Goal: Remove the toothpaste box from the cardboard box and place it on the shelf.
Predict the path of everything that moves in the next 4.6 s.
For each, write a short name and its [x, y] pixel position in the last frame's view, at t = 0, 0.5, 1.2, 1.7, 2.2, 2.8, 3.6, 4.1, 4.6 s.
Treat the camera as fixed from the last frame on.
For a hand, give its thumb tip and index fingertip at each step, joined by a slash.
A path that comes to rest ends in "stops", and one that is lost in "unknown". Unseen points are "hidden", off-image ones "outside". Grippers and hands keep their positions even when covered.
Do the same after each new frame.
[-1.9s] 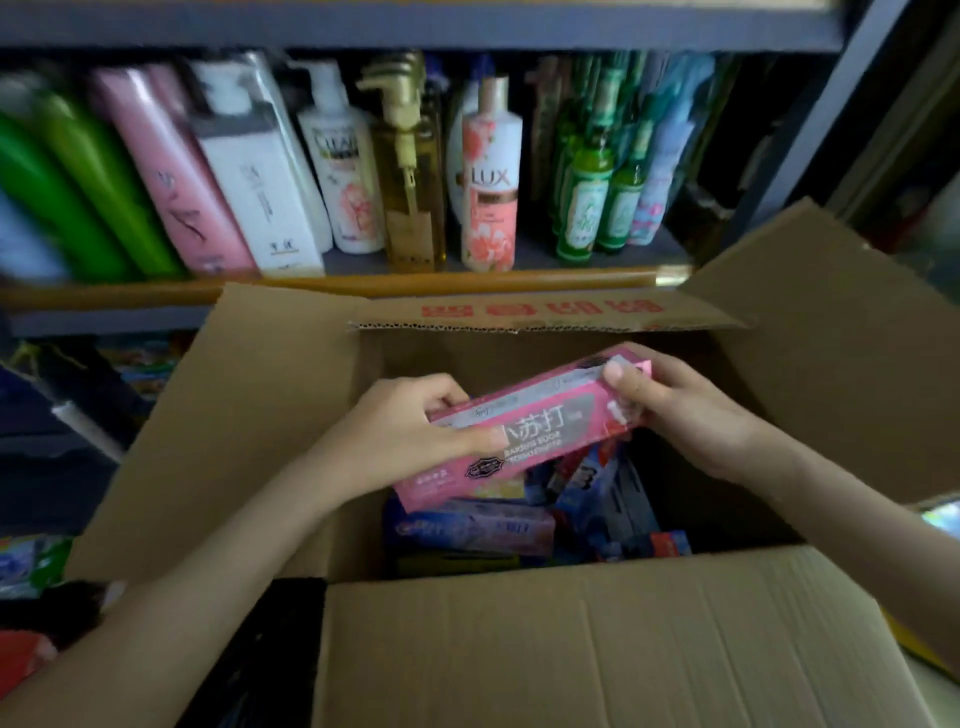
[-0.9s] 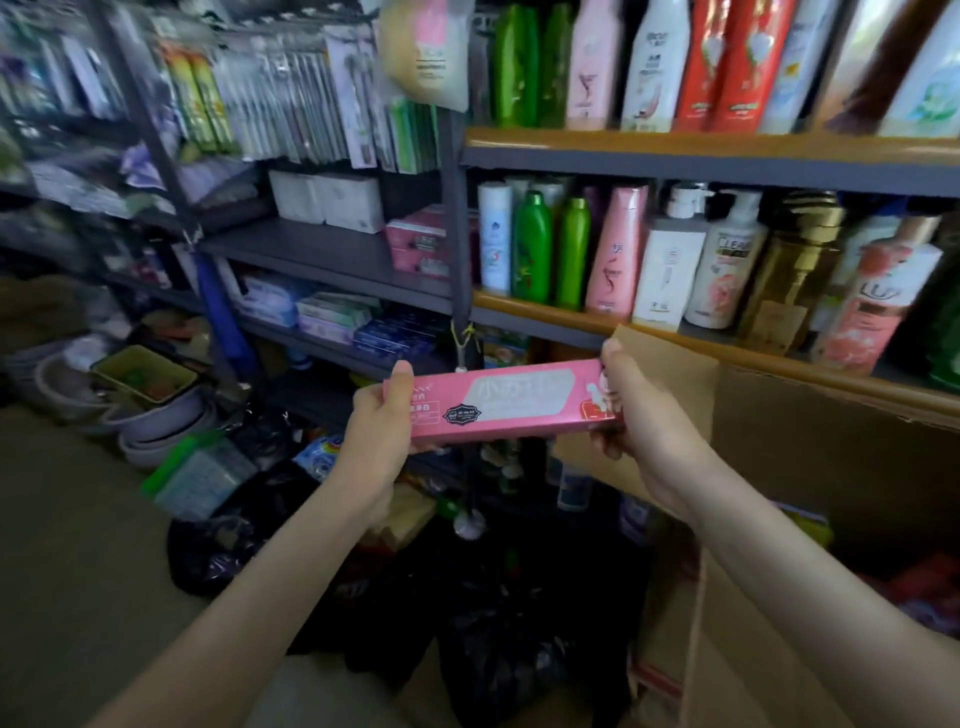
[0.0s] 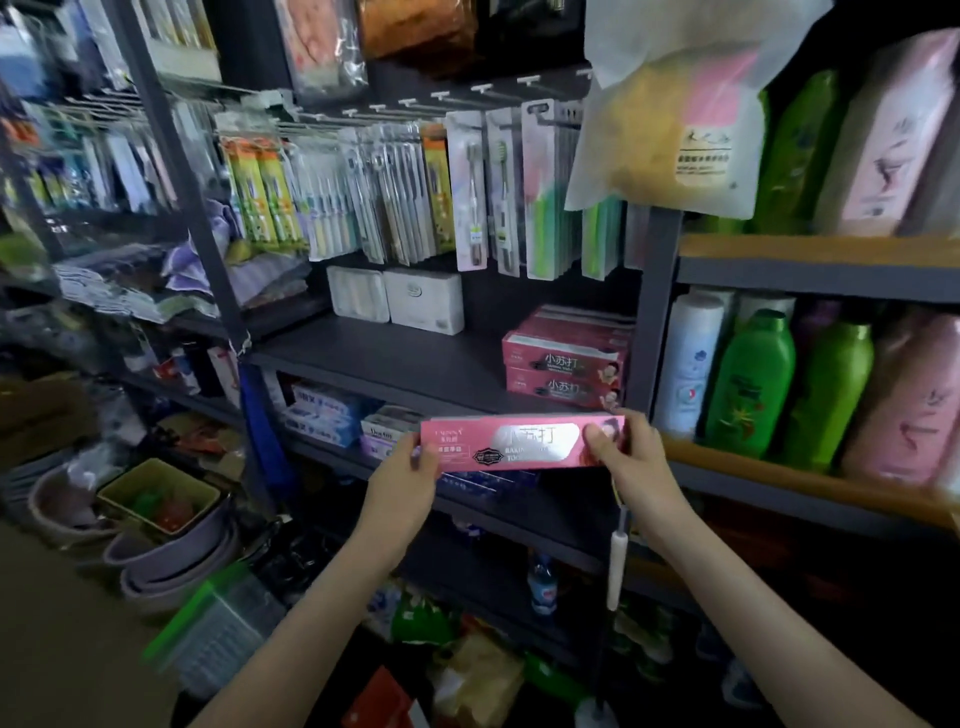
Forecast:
pink baking soda toothpaste box: [522, 443] [529, 381] [528, 345] [564, 319] [564, 323] [568, 323] [569, 322] [569, 322] hidden
left hand: [436, 441]/[446, 440] [472, 372]/[479, 358] [482, 329]/[490, 323] [516, 315]/[531, 309] [520, 326]/[531, 315] [525, 337]/[527, 324] [521, 338]/[509, 332] [642, 431]/[644, 387] outside
right hand: [583, 424]/[595, 417] [579, 390]/[604, 373] [581, 362]/[612, 345] [618, 326]/[641, 311] [621, 334]/[640, 319] [617, 338]/[635, 336] [603, 350]/[648, 345] [650, 422]/[672, 393] unknown

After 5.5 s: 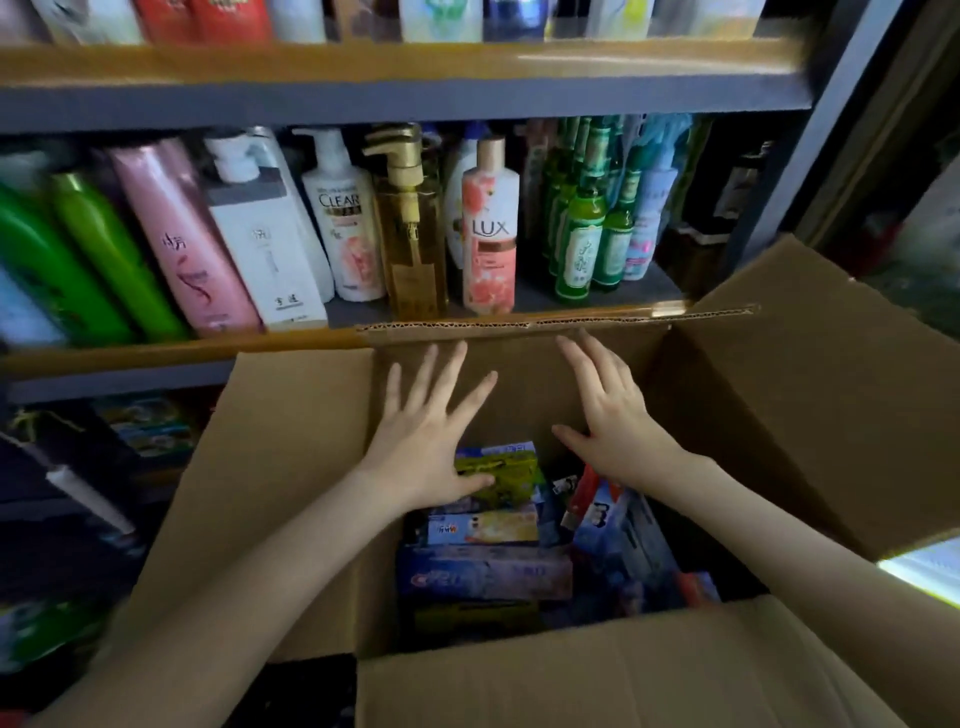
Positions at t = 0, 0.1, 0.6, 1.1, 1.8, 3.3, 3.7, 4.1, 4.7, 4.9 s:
blue and pink Crest toothpaste box: [486, 573] [486, 573] [486, 573] [486, 573] [486, 572] [548, 413] [564, 407] [379, 487] outside outside
large open cardboard box: [555, 503] [548, 498] [550, 517] [542, 512] [537, 510] [556, 500] [362, 504] stops
left hand: [496, 476]/[493, 364] [497, 463]/[490, 356] [485, 408]/[485, 326] [444, 420]/[460, 339] [421, 421]/[451, 342] [463, 373]/[454, 357] [457, 333]/[466, 353] [161, 451]/[218, 481] outside outside
right hand: [553, 428]/[559, 336] [553, 413]/[555, 322] [576, 419]/[563, 339] [536, 421]/[512, 352] [507, 584]/[487, 538] [572, 419]/[555, 423] [600, 428]/[572, 421] [437, 475]/[429, 457] outside outside

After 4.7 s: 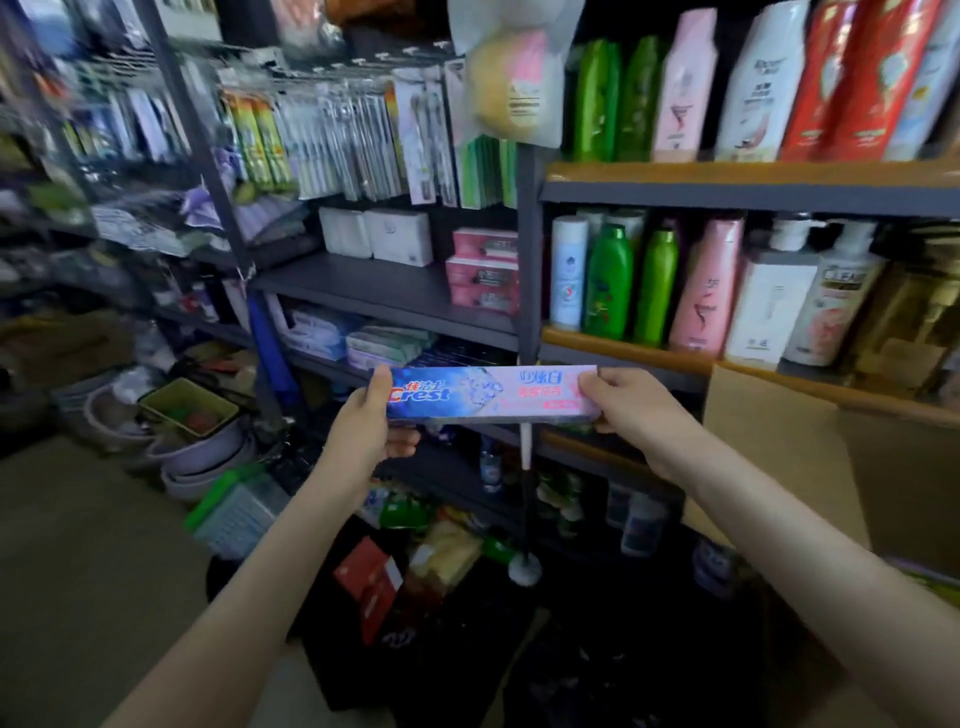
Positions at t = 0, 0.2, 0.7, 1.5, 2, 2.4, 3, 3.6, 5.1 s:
blue and pink Crest toothpaste box: [489, 393] [418, 362] [381, 306] [412, 272] stops
large open cardboard box: [878, 540] [878, 540] [878, 540] [878, 540] [878, 540] [878, 540] [878, 540] [878, 540] outside
left hand: [381, 363]/[401, 393] [328, 332]/[347, 360] [324, 287]/[322, 303] [380, 281]/[398, 261] [391, 282]/[403, 270] [438, 324]/[457, 320] [751, 546]/[803, 489] outside [917, 488]/outside
right hand: [580, 371]/[570, 399] [511, 350]/[507, 376] [437, 315]/[452, 292] [429, 292]/[447, 268] [402, 292]/[407, 279] [445, 328]/[447, 314] [810, 553]/[812, 513] outside outside

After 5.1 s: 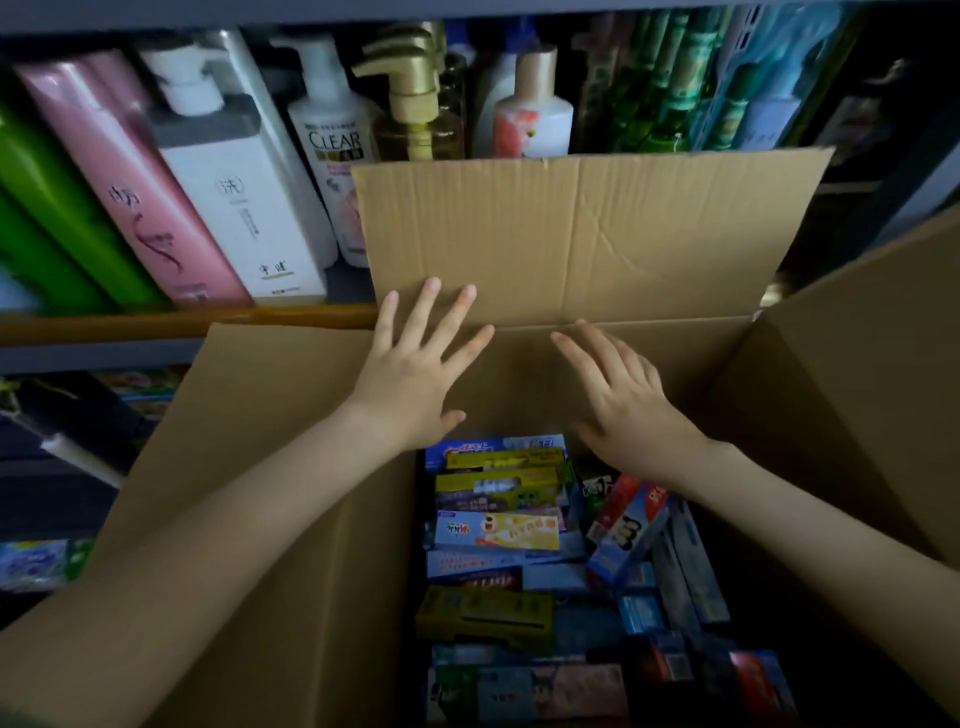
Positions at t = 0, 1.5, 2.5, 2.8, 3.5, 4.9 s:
red and blue Colgate toothpaste box: [630, 536] [593, 527] [560, 443] [579, 410] outside outside
large open cardboard box: [562, 518] [585, 519] [578, 530] [572, 553] stops
left hand: [468, 406]/[492, 314] [443, 413]/[470, 328] [481, 427]/[478, 360] [464, 449]/[487, 398] outside outside
right hand: [577, 422]/[554, 330] [574, 561]/[546, 513] [590, 389]/[581, 338] [661, 351]/[651, 340] outside/[117, 680] outside

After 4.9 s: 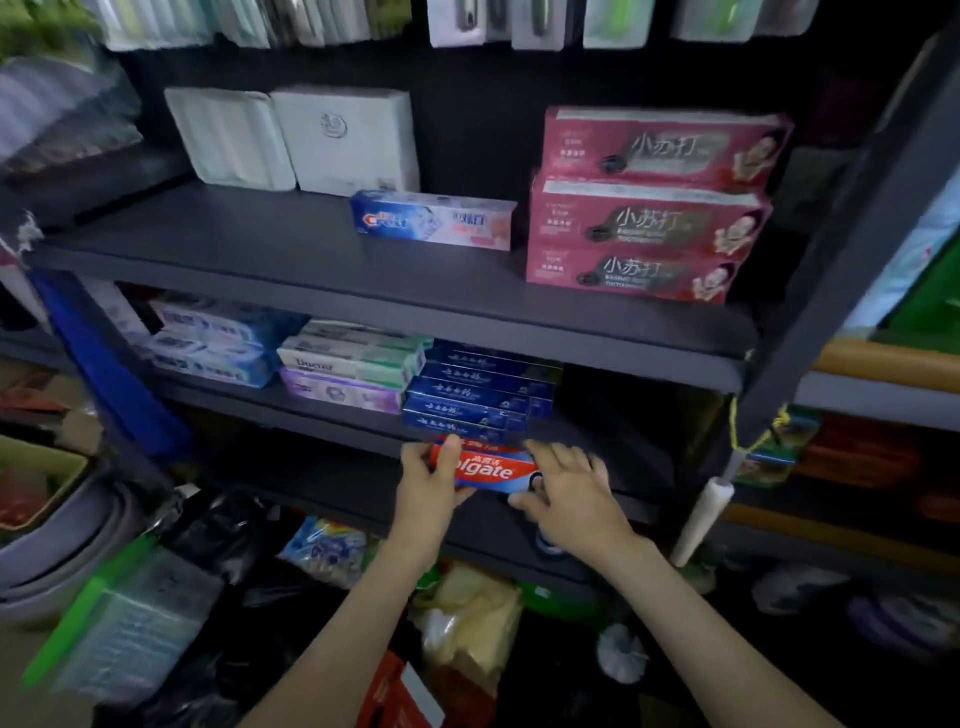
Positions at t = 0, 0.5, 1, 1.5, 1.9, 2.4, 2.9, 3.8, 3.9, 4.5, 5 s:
red and blue Colgate toothpaste box: [502, 468] [605, 432] [623, 410] [614, 418] stops
left hand: [454, 434]/[445, 443] [504, 433]/[507, 400] [539, 426]/[560, 387] [538, 432]/[568, 397] [586, 461]/[594, 414] unknown
right hand: [511, 484]/[523, 433] [601, 446]/[622, 418] [621, 420]/[638, 387] [626, 427]/[628, 383] [614, 498]/[611, 451] unknown

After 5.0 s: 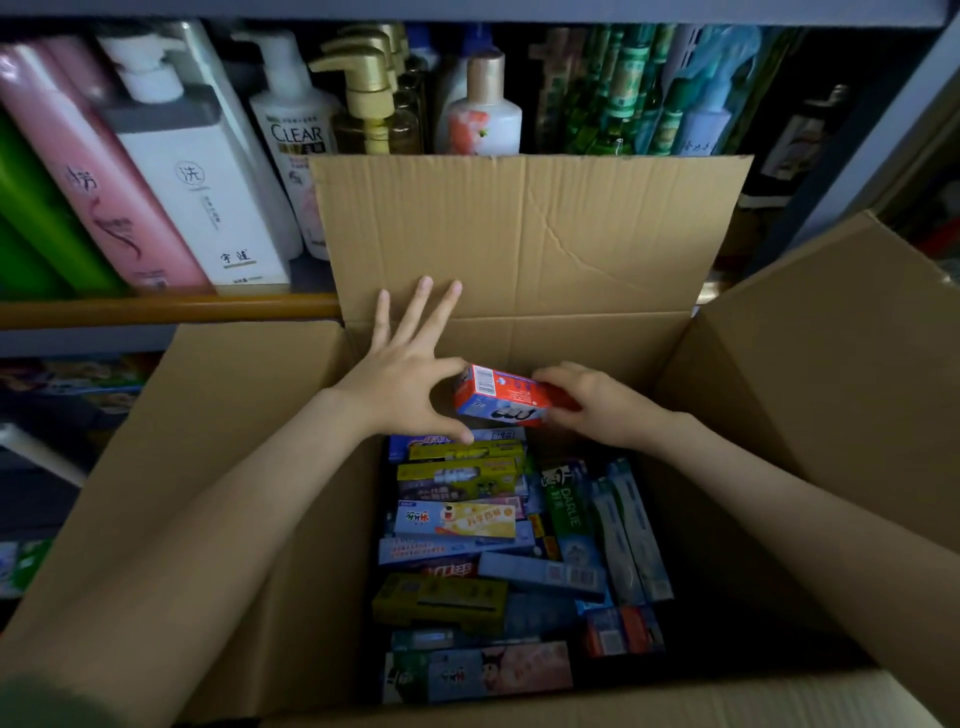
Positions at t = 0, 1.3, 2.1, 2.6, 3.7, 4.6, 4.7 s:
red and blue Colgate toothpaste box: [513, 396] outside outside outside outside hidden hidden
large open cardboard box: [525, 503] [505, 394] stops
left hand: [477, 435]/[464, 372] outside outside outside outside outside/[405, 659] outside/[480, 624]
right hand: [539, 411]/[531, 371] [173, 416]/[115, 467] outside outside outside/[1, 411] outside outside/[584, 660]

